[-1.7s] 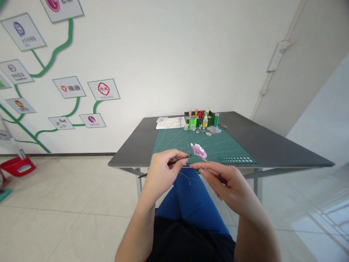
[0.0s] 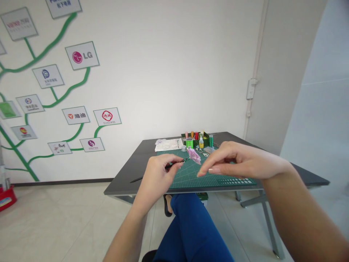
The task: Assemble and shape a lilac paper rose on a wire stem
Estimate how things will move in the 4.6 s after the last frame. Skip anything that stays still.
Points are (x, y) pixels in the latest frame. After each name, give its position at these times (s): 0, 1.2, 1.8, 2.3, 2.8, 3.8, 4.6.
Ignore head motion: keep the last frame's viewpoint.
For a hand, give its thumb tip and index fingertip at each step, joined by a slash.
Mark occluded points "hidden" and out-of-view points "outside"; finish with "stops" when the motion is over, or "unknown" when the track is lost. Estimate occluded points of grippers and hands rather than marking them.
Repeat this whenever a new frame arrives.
lilac rose on dark stem: (193, 156) (199, 158) (200, 158) (200, 159) (190, 152) (184, 164) (197, 172)
left hand: (180, 162)/(186, 164) (185, 163)/(191, 165) (185, 163)/(190, 165) (186, 164)/(191, 166) (177, 159)/(182, 157) (176, 175)/(179, 172) (188, 181)/(191, 177)
right hand: (208, 173)/(198, 179) (200, 143)/(182, 143) (191, 145)/(178, 145) (193, 147)/(181, 145) (194, 173)/(184, 175) (218, 177)/(220, 174) (196, 188)/(188, 183)

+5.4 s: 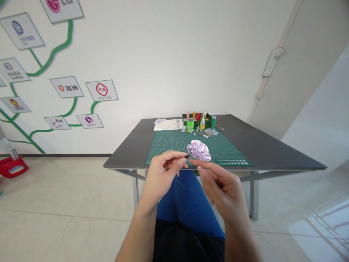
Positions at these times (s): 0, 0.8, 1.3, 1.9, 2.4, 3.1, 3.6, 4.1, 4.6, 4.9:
lilac rose on dark stem: (198, 151) (200, 152) (197, 149) (197, 148) (195, 152) (204, 162) (205, 162) (197, 157) (191, 152) (186, 148)
thin green thread: (182, 185) (181, 187) (185, 185) (189, 185) hidden hidden hidden hidden hidden hidden
left hand: (189, 159)/(190, 158) (185, 159)/(188, 157) (181, 155)/(185, 156) (180, 156)/(185, 155) (179, 156)/(184, 157) (186, 161)/(192, 163) (186, 161)/(191, 163) (177, 157)/(184, 161) (172, 155)/(179, 158) (171, 153)/(176, 155)
right hand: (199, 168)/(188, 162) (195, 166)/(184, 162) (198, 173)/(186, 165) (200, 177)/(187, 172) (208, 175)/(195, 177) (213, 128)/(196, 120) (196, 130)/(184, 126) (197, 132)/(185, 123) (194, 134)/(176, 120) (198, 140)/(177, 122)

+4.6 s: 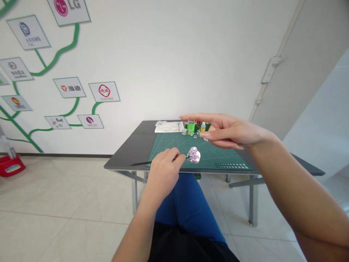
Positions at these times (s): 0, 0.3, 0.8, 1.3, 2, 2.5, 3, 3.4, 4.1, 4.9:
lilac rose on dark stem: (193, 155) (188, 151) (187, 149) (192, 155) (173, 142) (181, 147) (200, 163) (200, 159) (205, 162) (190, 149)
left hand: (175, 157)/(181, 161) (173, 155)/(179, 157) (174, 154)/(179, 151) (181, 155)/(185, 156) (165, 143)/(168, 146) (174, 147)/(175, 150) (191, 159)/(192, 163) (193, 157)/(190, 159) (195, 160)/(192, 162) (184, 151)/(184, 152)
right hand: (198, 138)/(180, 123) (204, 144)/(181, 125) (222, 150)/(190, 122) (219, 144)/(190, 118) (223, 188)/(189, 153) (224, 159)/(194, 129) (206, 122)/(192, 111) (201, 138)/(190, 130) (200, 154)/(190, 145) (211, 169)/(203, 163)

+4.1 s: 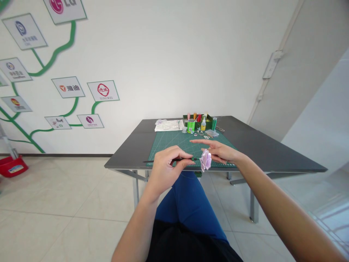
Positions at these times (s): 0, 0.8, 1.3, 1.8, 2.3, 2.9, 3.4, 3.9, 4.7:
lilac rose on dark stem: (205, 160) (190, 147) (198, 151) (190, 149) (196, 154) (196, 157) (204, 171) (215, 181) (207, 166)
thin green thread: hidden (181, 184) (187, 188) (180, 181) (185, 188) (190, 185) (197, 171) (204, 157) hidden
left hand: (195, 159)/(192, 161) (184, 150)/(184, 150) (189, 153)/(191, 152) (177, 153)/(184, 151) (183, 155)/(186, 158) (185, 158)/(188, 159) (191, 168)/(194, 170) (199, 177)/(203, 179) (192, 166)/(195, 167)
right hand: (201, 152)/(191, 143) (212, 167)/(204, 161) (197, 170)/(193, 156) (201, 178)/(188, 172) (228, 201)/(196, 186) (231, 217)/(192, 203) (251, 168)/(203, 161) (221, 142)/(210, 135) (203, 164)/(194, 167)

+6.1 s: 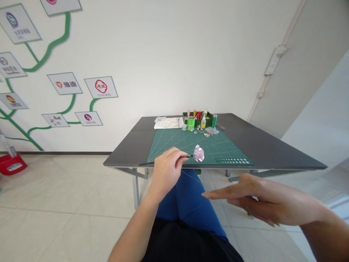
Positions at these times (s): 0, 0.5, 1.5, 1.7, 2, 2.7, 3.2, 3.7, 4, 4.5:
lilac rose on dark stem: (197, 154) (202, 158) (213, 171) (209, 166) (200, 154) (183, 145) (159, 141) (150, 136) (155, 130) (156, 125)
thin green thread: (191, 178) hidden hidden hidden hidden (177, 174) (161, 166) (150, 157) hidden hidden
left hand: (186, 156)/(188, 159) (189, 161)/(192, 164) (199, 170)/(201, 173) (196, 166)/(198, 169) (186, 157)/(188, 158) (174, 152)/(175, 151) (152, 148)/(153, 146) (144, 141)/(146, 141) (148, 134)/(150, 134) (150, 130)/(151, 129)
right hand: (225, 198)/(203, 197) (223, 167)/(199, 165) (210, 151)/(195, 142) (207, 158)/(194, 151) (205, 171)/(190, 168) (194, 173)/(185, 165) (187, 165)/(182, 161) (188, 153)/(193, 150) (173, 141)/(176, 142) (155, 137)/(154, 138)

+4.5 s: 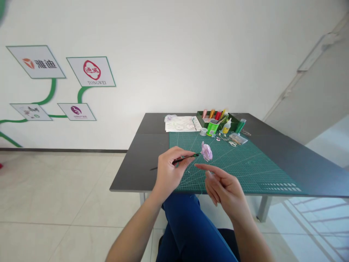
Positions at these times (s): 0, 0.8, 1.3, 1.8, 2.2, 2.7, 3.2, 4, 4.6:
lilac rose on dark stem: (206, 152) (240, 168) (266, 183) (282, 189) (232, 148) (208, 140) (206, 147) (213, 155) (211, 153)
left hand: (194, 157)/(197, 158) (223, 169)/(228, 173) (245, 185)/(251, 188) (264, 188)/(261, 187) (222, 149)/(222, 150) (202, 141)/(202, 142) (200, 146)/(202, 147) (204, 152)/(209, 154) (202, 151)/(206, 152)
right hand: (204, 172)/(193, 165) (249, 203)/(224, 198) (308, 208)/(271, 198) (261, 159)/(238, 152) (237, 140)/(222, 132) (223, 143)/(211, 134) (224, 147)/(212, 139) (234, 134)/(233, 125) (230, 136)/(236, 124)

